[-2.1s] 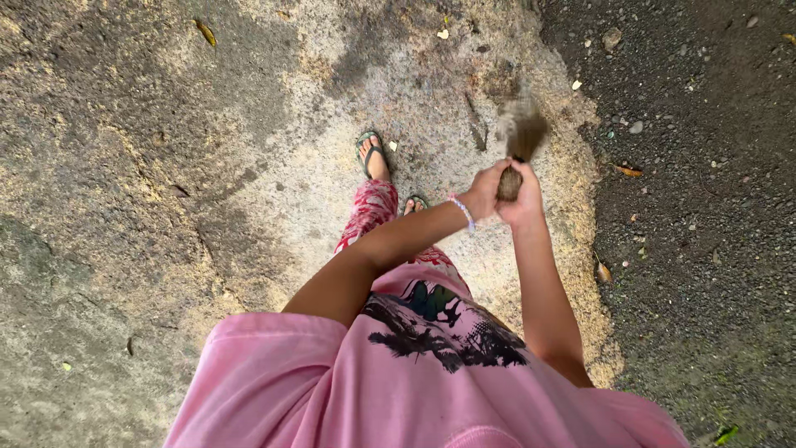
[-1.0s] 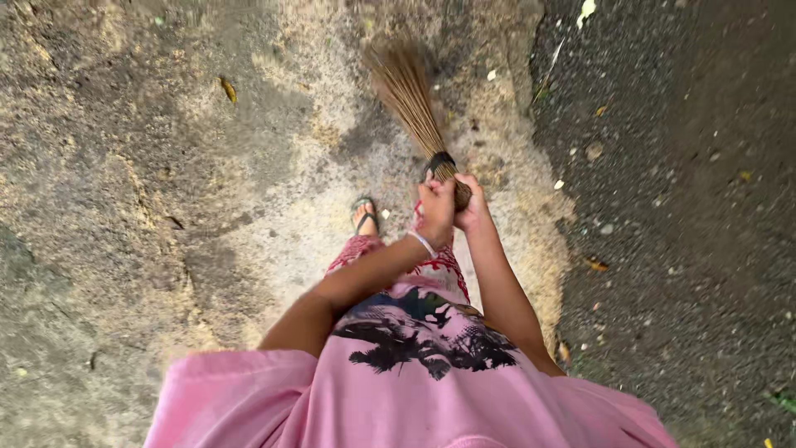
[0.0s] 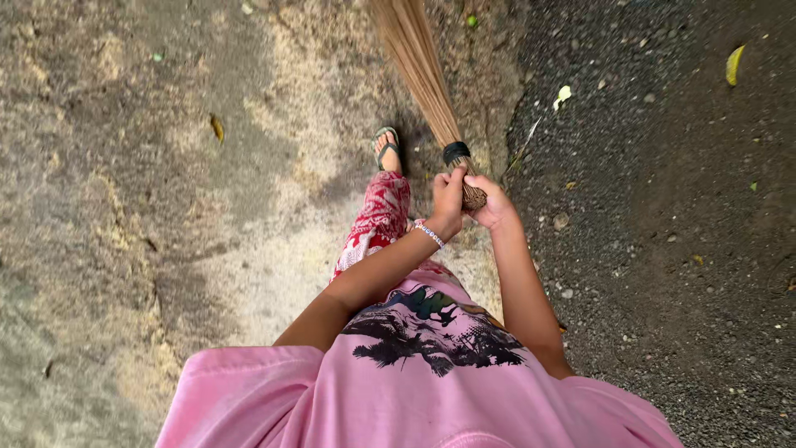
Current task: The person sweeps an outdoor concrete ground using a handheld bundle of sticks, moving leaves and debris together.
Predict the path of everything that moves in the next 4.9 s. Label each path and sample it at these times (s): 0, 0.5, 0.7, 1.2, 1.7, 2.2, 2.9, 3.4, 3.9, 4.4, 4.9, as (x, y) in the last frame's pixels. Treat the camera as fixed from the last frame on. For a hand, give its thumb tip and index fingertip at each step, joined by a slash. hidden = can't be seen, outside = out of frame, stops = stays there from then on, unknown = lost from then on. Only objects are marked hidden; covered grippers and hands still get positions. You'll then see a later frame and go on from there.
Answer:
stick broom with black band: (433, 106) outside outside outside outside outside outside outside outside outside outside
left hand: (459, 165)/(454, 176) (401, 27)/(411, 32) (440, 7)/(439, 19) outside/(512, 19) outside outside outside outside outside outside outside
right hand: (471, 177)/(459, 176) (413, 16)/(404, 24) outside/(446, 10) (523, 6)/(515, 22) outside (600, 5)/(586, 21) outside outside outside outside outside

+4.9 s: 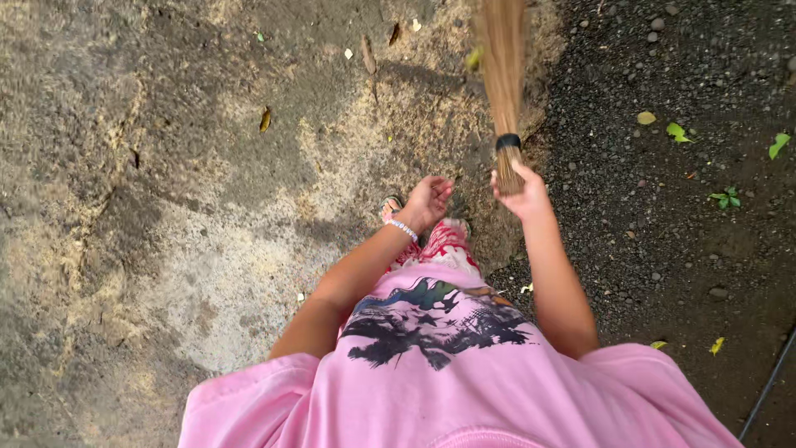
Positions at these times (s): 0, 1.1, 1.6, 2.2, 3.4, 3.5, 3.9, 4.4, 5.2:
stick broom with black band: (505, 97) (382, 180) (377, 92) (338, 110) (203, 78) (163, 125) (58, 224) (18, 209) outside
left hand: (437, 178)/(442, 180) (434, 144)/(429, 151) (391, 175)/(380, 157) (332, 172)/(342, 168) (233, 143)/(234, 133) (198, 175)/(197, 166) (98, 248)/(99, 244) (30, 207)/(43, 205) outside
right hand: (513, 159)/(503, 159) (419, 157)/(419, 170) (385, 172)/(385, 176) (330, 171)/(331, 176) (237, 137)/(240, 141) (209, 171)/(213, 173) (115, 244)/(120, 246) (36, 206)/(45, 212) outside

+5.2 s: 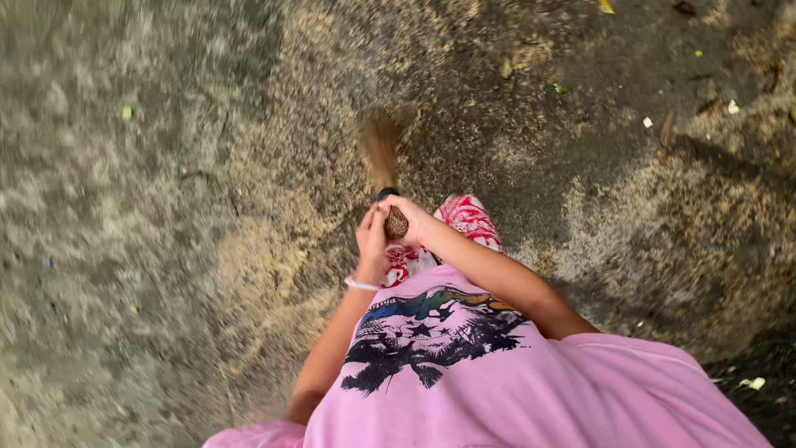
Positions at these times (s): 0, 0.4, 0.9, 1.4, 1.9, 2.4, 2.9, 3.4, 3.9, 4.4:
stick broom with black band: (384, 171) (498, 93) outside outside (707, 40) outside outside outside outside outside
left hand: (383, 211)/(382, 205) (506, 118)/(509, 118) (639, 52)/(632, 50) outside/(702, 14) (731, 21)/(701, 55) outside outside outside outside outside
right hand: (383, 202)/(383, 208) (505, 116)/(498, 122) (626, 51)/(619, 54) (721, 9)/(705, 15) (707, 42)/(695, 35) outside outside outside outside outside

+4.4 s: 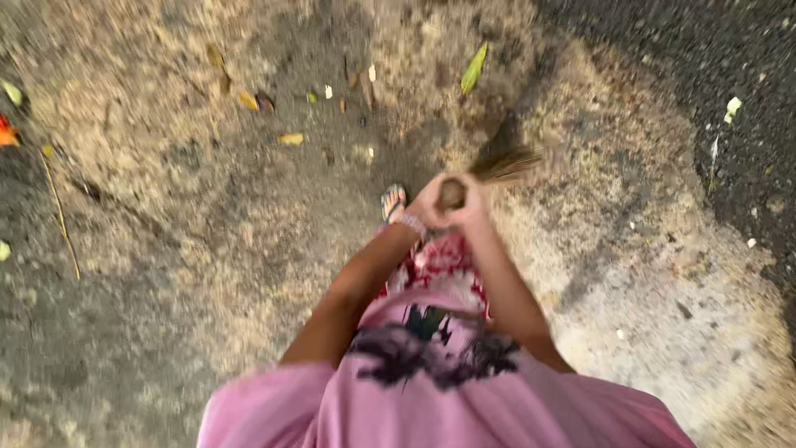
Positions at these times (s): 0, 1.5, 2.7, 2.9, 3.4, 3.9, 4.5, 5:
stick broom with black band: (488, 172) outside outside outside outside outside outside outside
left hand: (450, 186)/(456, 189) outside outside outside outside outside outside outside
right hand: (457, 174)/(454, 176) outside outside outside outside outside outside outside

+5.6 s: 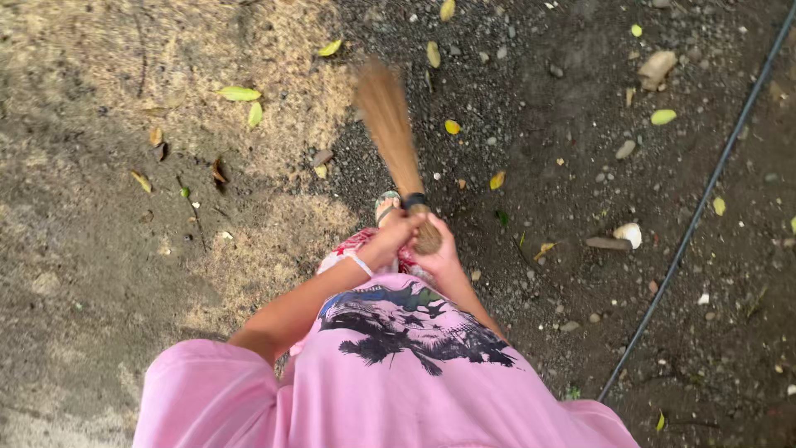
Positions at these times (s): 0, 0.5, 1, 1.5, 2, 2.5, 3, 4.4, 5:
stick broom with black band: (398, 158) (434, 106) (471, 84) (502, 8) outside (473, 36) (377, 110) (313, 3) (384, 14)
left hand: (420, 218)/(419, 224) (444, 130)/(447, 139) (492, 107)/(479, 109) (460, 116)/(454, 111) (425, 134)/(426, 130) (424, 139)/(427, 133) (391, 206)/(395, 199) (343, 250)/(349, 247) (340, 179)/(346, 177)
right hand: (432, 216)/(422, 216) (452, 128)/(440, 130) (497, 98)/(482, 105) (508, 61)/(497, 71) (522, 55)/(516, 64) (512, 88)/(500, 101) (410, 169)/(410, 173) outside outside/(404, 12)

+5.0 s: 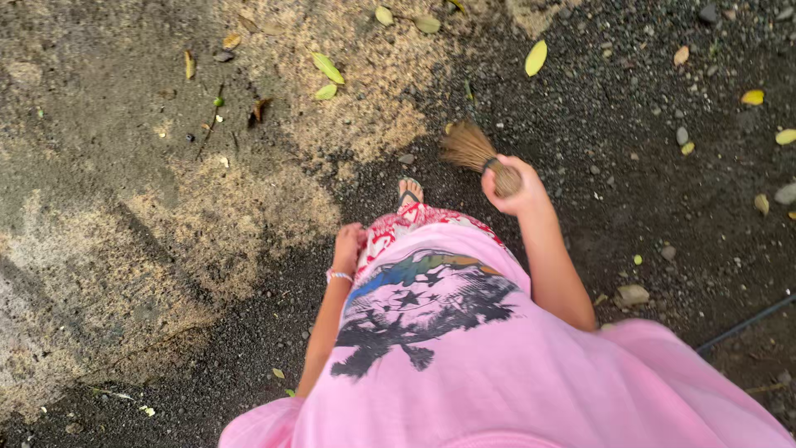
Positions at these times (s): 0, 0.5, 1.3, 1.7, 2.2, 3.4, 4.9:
stick broom with black band: (479, 156) (506, 96) (506, 136) (579, 83) (433, 75) (114, 271) (167, 62)
oval yellow-green leaf: (536, 57) (536, 57) (536, 57) (536, 57) outside outside outside
left hand: (355, 223)/(361, 223) (353, 230)/(359, 231) (367, 216)/(371, 213) (364, 213)/(368, 211) (367, 201)/(370, 200) (137, 275)/(144, 269) (133, 154)/(156, 140)
right hand: (503, 155)/(493, 166) (508, 153)/(495, 163) (530, 156)/(515, 165) (564, 123)/(562, 128) (434, 147)/(436, 148) (161, 261)/(168, 261) (165, 135)/(173, 136)

